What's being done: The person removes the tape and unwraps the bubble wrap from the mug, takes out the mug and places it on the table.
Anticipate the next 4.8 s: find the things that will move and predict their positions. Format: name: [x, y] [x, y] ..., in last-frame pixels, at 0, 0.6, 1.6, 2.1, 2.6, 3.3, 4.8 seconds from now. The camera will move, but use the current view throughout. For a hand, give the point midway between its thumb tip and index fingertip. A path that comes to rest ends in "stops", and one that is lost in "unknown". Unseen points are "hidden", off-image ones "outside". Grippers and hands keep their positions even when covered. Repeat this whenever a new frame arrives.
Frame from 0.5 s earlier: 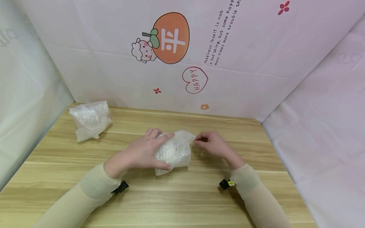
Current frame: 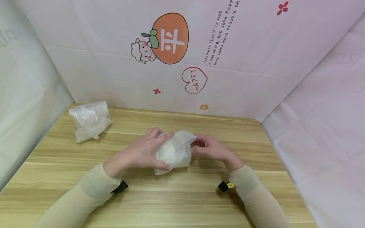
clear bubble wrap sheet: [174, 151] [174, 149] [172, 147] [172, 145] [173, 145] [173, 151] [176, 164]
left hand: [176, 151] [176, 148] [166, 128] [162, 126] [161, 129] [167, 144] [170, 146]
right hand: [192, 147] [189, 145] [190, 144] [190, 147] [193, 151] [196, 171] [196, 153]

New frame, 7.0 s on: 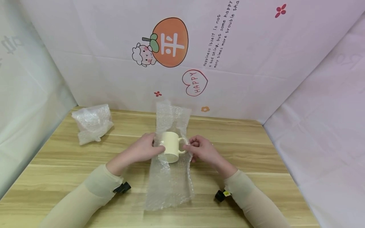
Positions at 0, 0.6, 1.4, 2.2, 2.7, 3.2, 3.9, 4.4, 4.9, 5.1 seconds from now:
cream ceramic mug: [170, 147] [171, 147] [176, 147] [178, 148] [178, 148] [178, 148] [174, 148] stops
clear bubble wrap sheet: [171, 163] [171, 163] [167, 160] [166, 156] [166, 157] stops
left hand: [165, 143] [160, 143] [141, 151] [137, 152] [140, 151] [143, 154] [143, 154] [143, 154] [144, 152] [145, 151]
right hand: [189, 146] [194, 148] [203, 150] [202, 149] [195, 147] [193, 151] [191, 147] stops

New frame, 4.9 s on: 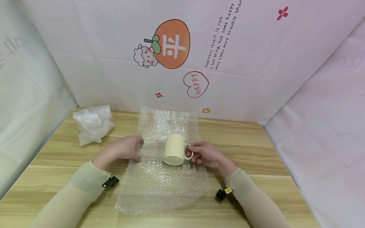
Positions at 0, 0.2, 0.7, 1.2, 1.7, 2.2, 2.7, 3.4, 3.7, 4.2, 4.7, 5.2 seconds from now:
cream ceramic mug: [175, 149] [175, 150] [173, 153] [182, 139] [204, 121] [208, 118] stops
right hand: [190, 150] [191, 150] [190, 149] [200, 138] [220, 124] [223, 122] [221, 120] [219, 122] [219, 122] [211, 128] [199, 138] [197, 140]

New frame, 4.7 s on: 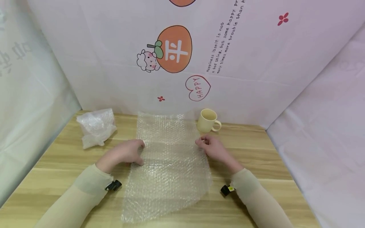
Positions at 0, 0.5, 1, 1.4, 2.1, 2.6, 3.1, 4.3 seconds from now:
clear bubble wrap sheet: [168, 164] [168, 164] [173, 162] [181, 161] [219, 153] [243, 155] [255, 158] [259, 164]
right hand: [201, 141] [199, 143] [204, 138] [210, 135] [250, 135] [270, 139] [282, 145] [287, 149]

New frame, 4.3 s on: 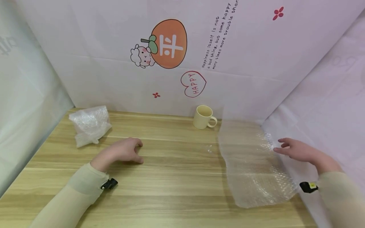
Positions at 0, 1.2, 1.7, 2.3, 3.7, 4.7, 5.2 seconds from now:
bubble-wrapped bundle: [91, 125] [91, 125] [91, 125] [91, 125] [95, 125] [136, 138] [147, 142]
left hand: [147, 154] [144, 143] [136, 126] [98, 103] [97, 113] [140, 126] [152, 131]
right hand: [281, 144] [199, 123] [180, 129] [167, 135] [164, 138] [167, 135] [170, 132]

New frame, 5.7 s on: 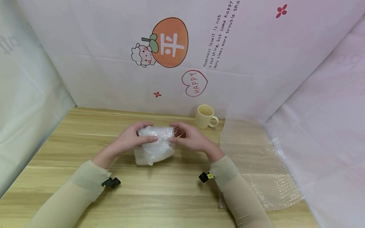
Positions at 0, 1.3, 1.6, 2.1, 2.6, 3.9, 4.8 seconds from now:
right hand: [173, 133] [178, 130] [176, 131] [169, 138] stops

